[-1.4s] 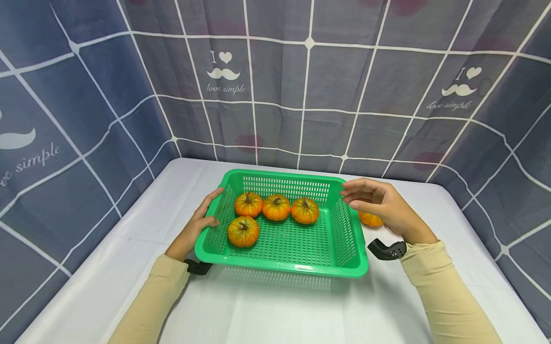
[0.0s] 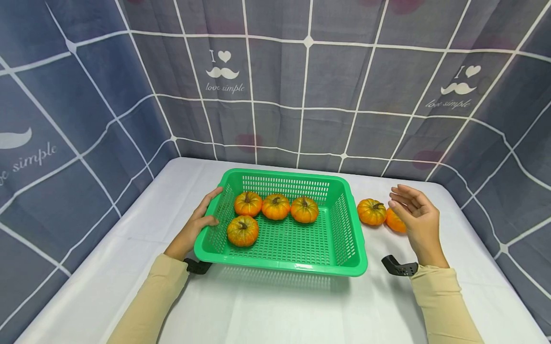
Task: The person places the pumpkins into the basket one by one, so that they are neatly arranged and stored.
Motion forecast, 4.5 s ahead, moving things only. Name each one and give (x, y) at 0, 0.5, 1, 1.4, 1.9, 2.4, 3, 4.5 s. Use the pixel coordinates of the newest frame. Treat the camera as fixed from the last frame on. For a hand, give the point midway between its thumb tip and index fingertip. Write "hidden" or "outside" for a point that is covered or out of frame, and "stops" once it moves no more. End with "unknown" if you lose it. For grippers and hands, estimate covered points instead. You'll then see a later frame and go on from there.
small orange pumpkin: (396, 221) (396, 221) (396, 221) (396, 221) (396, 221) (403, 218) (404, 218) (406, 206)
right hand: (394, 194) (415, 198) (419, 207) (419, 211) (412, 215) (410, 220) (412, 218) (412, 207)

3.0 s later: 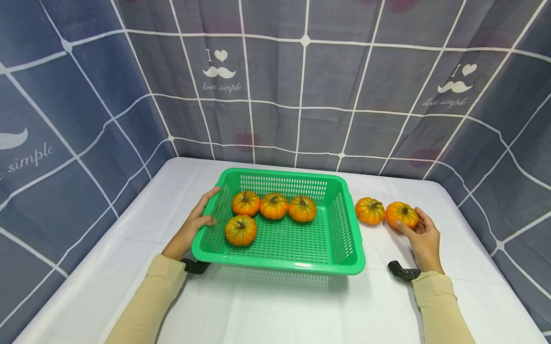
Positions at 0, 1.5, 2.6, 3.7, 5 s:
small orange pumpkin: (401, 216) (403, 204) (387, 197) (353, 198) (313, 207)
right hand: (410, 217) (409, 206) (394, 197) (357, 198) (315, 206)

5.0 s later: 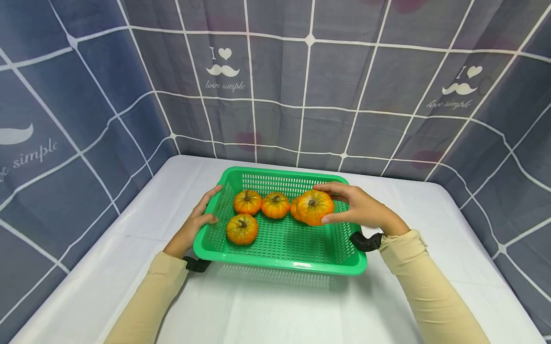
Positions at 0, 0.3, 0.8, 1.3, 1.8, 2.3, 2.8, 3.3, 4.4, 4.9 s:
small orange pumpkin: (315, 207) (306, 212) (298, 218) (291, 223) (287, 229) (282, 234) (277, 234) stops
right hand: (317, 206) (309, 210) (297, 215) (289, 221) (285, 227) (280, 232) (276, 231) (273, 230) (281, 218) (290, 210)

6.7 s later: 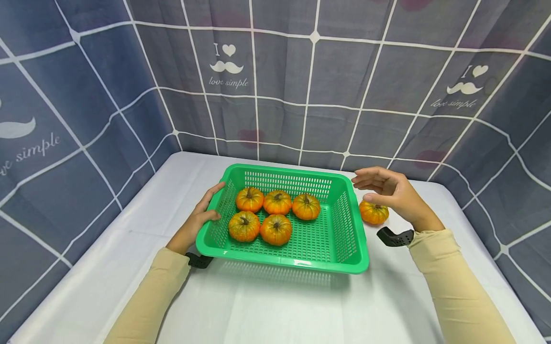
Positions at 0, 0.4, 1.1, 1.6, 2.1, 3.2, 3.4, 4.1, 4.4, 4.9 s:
small yellow-orange pumpkin: (374, 212) (374, 212) (374, 212) (374, 212) (374, 212) (375, 210) (375, 210) (380, 204) (380, 199) (377, 194)
right hand: (359, 186) (373, 185) (383, 189) (385, 194) (382, 202) (378, 209) (378, 209) (381, 201) (382, 196) (379, 193)

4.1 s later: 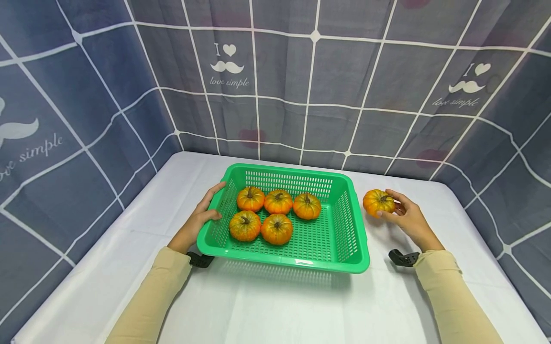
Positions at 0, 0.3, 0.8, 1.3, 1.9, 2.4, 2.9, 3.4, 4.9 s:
small yellow-orange pumpkin: (379, 203) (379, 198) (375, 193) (368, 196) (354, 202) (344, 206) (333, 215) (323, 224) (311, 232)
right hand: (382, 200) (383, 195) (380, 192) (372, 196) (359, 202) (349, 208) (337, 216) (327, 224) (315, 232)

